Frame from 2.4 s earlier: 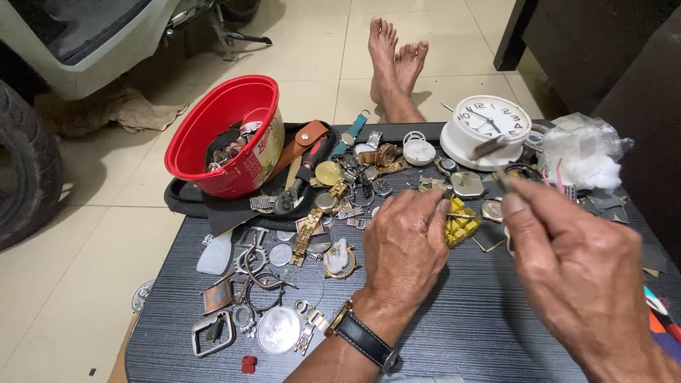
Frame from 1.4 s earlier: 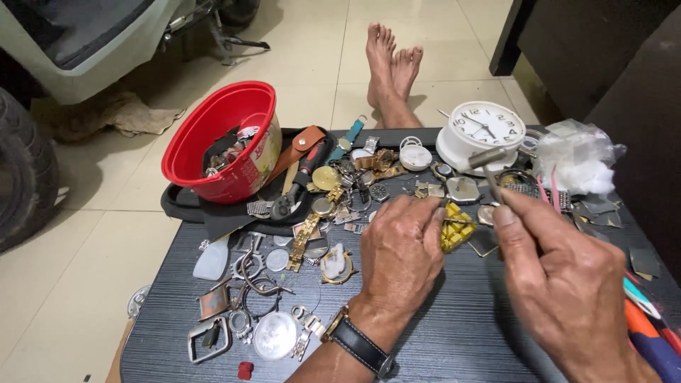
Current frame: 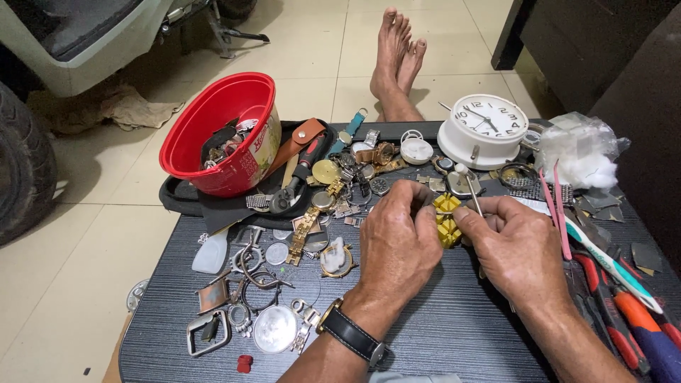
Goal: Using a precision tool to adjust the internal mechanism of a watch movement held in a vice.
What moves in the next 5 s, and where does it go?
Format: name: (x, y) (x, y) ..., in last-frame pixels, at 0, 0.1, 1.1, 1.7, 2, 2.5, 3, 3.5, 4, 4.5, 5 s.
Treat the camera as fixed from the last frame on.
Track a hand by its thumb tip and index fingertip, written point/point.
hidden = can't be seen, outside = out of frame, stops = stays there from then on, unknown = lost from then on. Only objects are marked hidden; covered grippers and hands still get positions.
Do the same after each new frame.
small metal watchmaker's hammer: (477, 204) (477, 204) (472, 204) (472, 200) (472, 201) (471, 199) (471, 199) (471, 198) (469, 197) (472, 189) (477, 196)
silver wristwatch with metal link band: hidden hidden (428, 199) (429, 198) (430, 198) (431, 192) (432, 185) (434, 186) (435, 189) hidden hidden
left hand: (425, 210)/(427, 203) (425, 211)/(427, 204) (426, 211)/(425, 202) (427, 210)/(426, 204) (426, 211)/(429, 204) (430, 205)/(428, 200) (430, 199)/(430, 192) (435, 201)/(431, 199) (434, 203)/(434, 203) (442, 205)/(444, 196) (447, 207)/(447, 202)
right hand: (463, 219)/(470, 220) (464, 220)/(471, 220) (446, 213)/(469, 214) (459, 214)/(471, 212) (455, 215)/(469, 214) (458, 214)/(467, 216) (462, 215)/(466, 216) (461, 213)/(466, 217) (460, 214)/(467, 218) (477, 207)/(467, 211) (479, 223)/(482, 208)

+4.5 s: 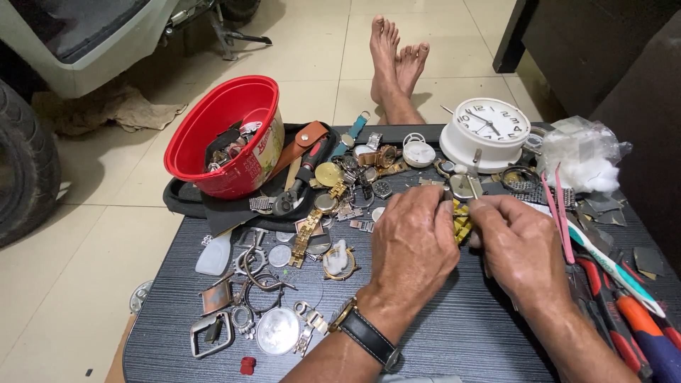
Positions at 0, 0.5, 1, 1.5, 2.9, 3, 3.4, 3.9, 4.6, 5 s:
small metal watchmaker's hammer: (473, 191) (478, 198) (484, 195) (488, 202) (469, 182) (483, 185) (485, 187) (477, 188) (479, 188) (498, 185)
yellow plastic watch band holder: (461, 222) (459, 224) (459, 224) (459, 224) (459, 224) (459, 224) (459, 224) (448, 224) (450, 223) (448, 230)
left hand: (444, 207)/(445, 198) (448, 209)/(448, 205) (447, 209)/(449, 205) (447, 214)/(451, 203) (440, 218)/(444, 221) (439, 217)/(445, 210) (434, 213)/(436, 217) (423, 210)/(432, 211) (423, 194)/(431, 198) (420, 190)/(431, 186)
right hand: (479, 209)/(468, 214) (480, 226)/(484, 210) (499, 232)/(500, 215) (500, 234)/(502, 216) (452, 202)/(455, 199) (463, 195)/(467, 194) (468, 197)/(466, 198) (464, 194)/(463, 199) (464, 192)/(463, 198) (479, 189)/(473, 202)

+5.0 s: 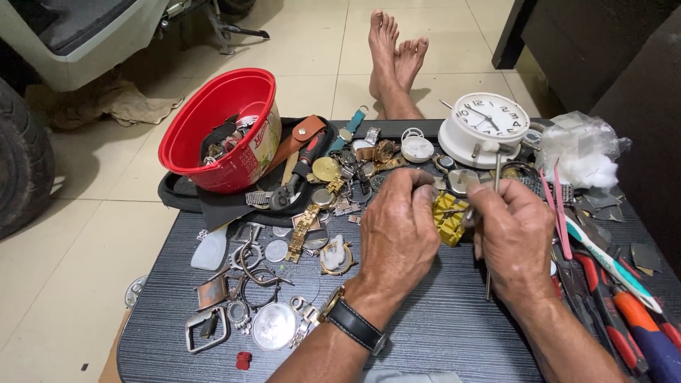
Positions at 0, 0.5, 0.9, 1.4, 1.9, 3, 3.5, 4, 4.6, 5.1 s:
small metal watchmaker's hammer: (497, 181) (472, 196) (467, 198) (468, 198) (466, 201) (488, 189) stops
left hand: (418, 186)/(430, 182) (420, 195)/(437, 187) (418, 196)/(436, 188) (432, 200)/(441, 197) (420, 195)/(433, 199) (423, 199)/(424, 201) (428, 209)/(428, 207) (422, 212)/(425, 208) stops
right hand: (477, 185)/(472, 198) (452, 210)/(450, 197) (451, 212)/(449, 197) (449, 205)/(448, 194) (445, 208)/(448, 194) (465, 193)/(465, 186) (463, 194)/(463, 187) (464, 194)/(463, 188) (468, 187)/(465, 192) (462, 195)/(463, 190)

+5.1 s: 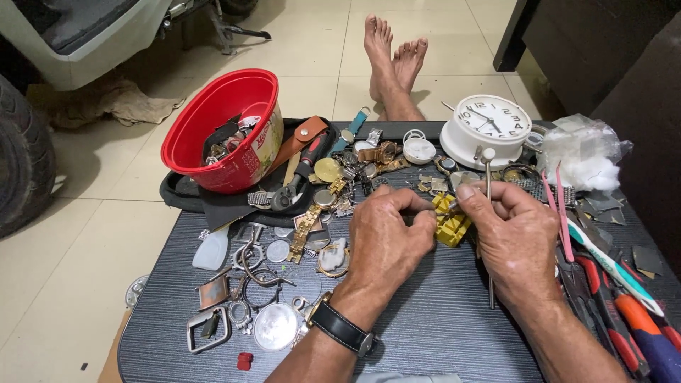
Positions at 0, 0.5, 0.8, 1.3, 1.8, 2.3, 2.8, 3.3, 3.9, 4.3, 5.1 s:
small metal watchmaker's hammer: (488, 191) (487, 191) (484, 193) (464, 195) (454, 198) (455, 196) (478, 190) (480, 188) (513, 195) (475, 197) (472, 196)
left hand: (424, 217)/(427, 214) (425, 217)/(427, 216) (423, 216)/(429, 214) (426, 218)/(431, 213) (423, 218)/(430, 215) (428, 205)/(424, 210) (427, 206)/(429, 207) (437, 215)/(441, 212) (439, 216)/(438, 225) (432, 204)/(433, 207) (433, 206)/(440, 201)
right hand: (464, 196)/(465, 191) (460, 198)/(464, 193) (461, 198)/(465, 193) (451, 196)/(455, 188) (439, 206)/(447, 206) (441, 210)/(443, 203) (459, 195)/(456, 201) (460, 187)/(455, 203) (483, 183)/(483, 198) (454, 206)/(451, 198) (452, 196)/(452, 203)

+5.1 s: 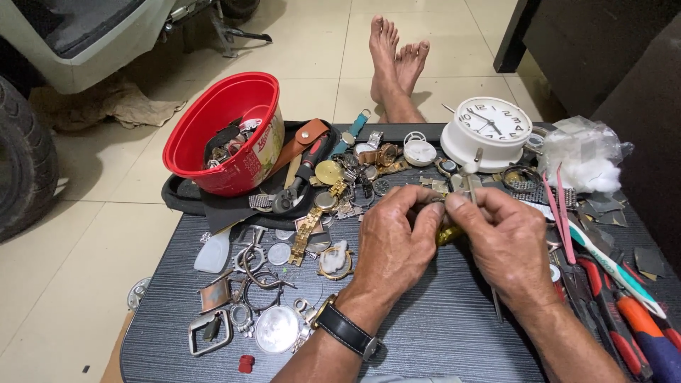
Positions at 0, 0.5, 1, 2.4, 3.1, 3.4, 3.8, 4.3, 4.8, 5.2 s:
small metal watchmaker's hammer: (473, 199) (506, 204) (501, 203) (500, 206) (500, 204) (488, 202) (476, 204) (475, 204) (490, 201) (487, 205)
silver wristwatch with metal link band: (439, 199) hidden hidden hidden hidden (435, 258) (433, 259) stops
left hand: (434, 210)/(442, 204) (438, 213)/(441, 209) (439, 215)/(444, 211) (438, 216)/(441, 218) (437, 212)/(439, 213) (431, 207)/(433, 204) (435, 206)/(438, 209) (433, 206)/(437, 202) (429, 205)/(430, 199) (427, 204)/(431, 186)
right hand: (453, 199)/(453, 206) (483, 188)/(480, 195) (473, 190)/(472, 195) (467, 193)/(476, 204) (470, 196)/(470, 197) (463, 208)/(459, 198) (455, 213)/(449, 205) (452, 211)/(445, 210) (468, 199)/(463, 200) (463, 213)/(460, 199)

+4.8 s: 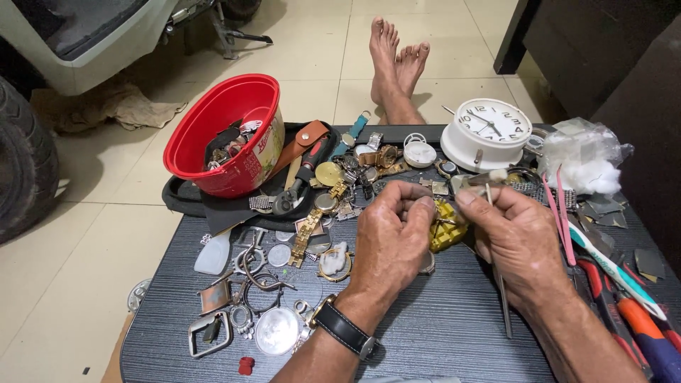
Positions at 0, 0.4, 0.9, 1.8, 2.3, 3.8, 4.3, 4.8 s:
left hand: (428, 206)/(430, 199) (427, 205)/(431, 187) (427, 206)/(435, 188) (423, 206)/(429, 182) (422, 206)/(427, 183) (424, 204)/(432, 189) (424, 204)/(435, 193) (424, 204)/(430, 189)
right hand: (467, 200)/(463, 201) (462, 214)/(460, 199) (469, 214)/(465, 200) (461, 216)/(459, 201) stops

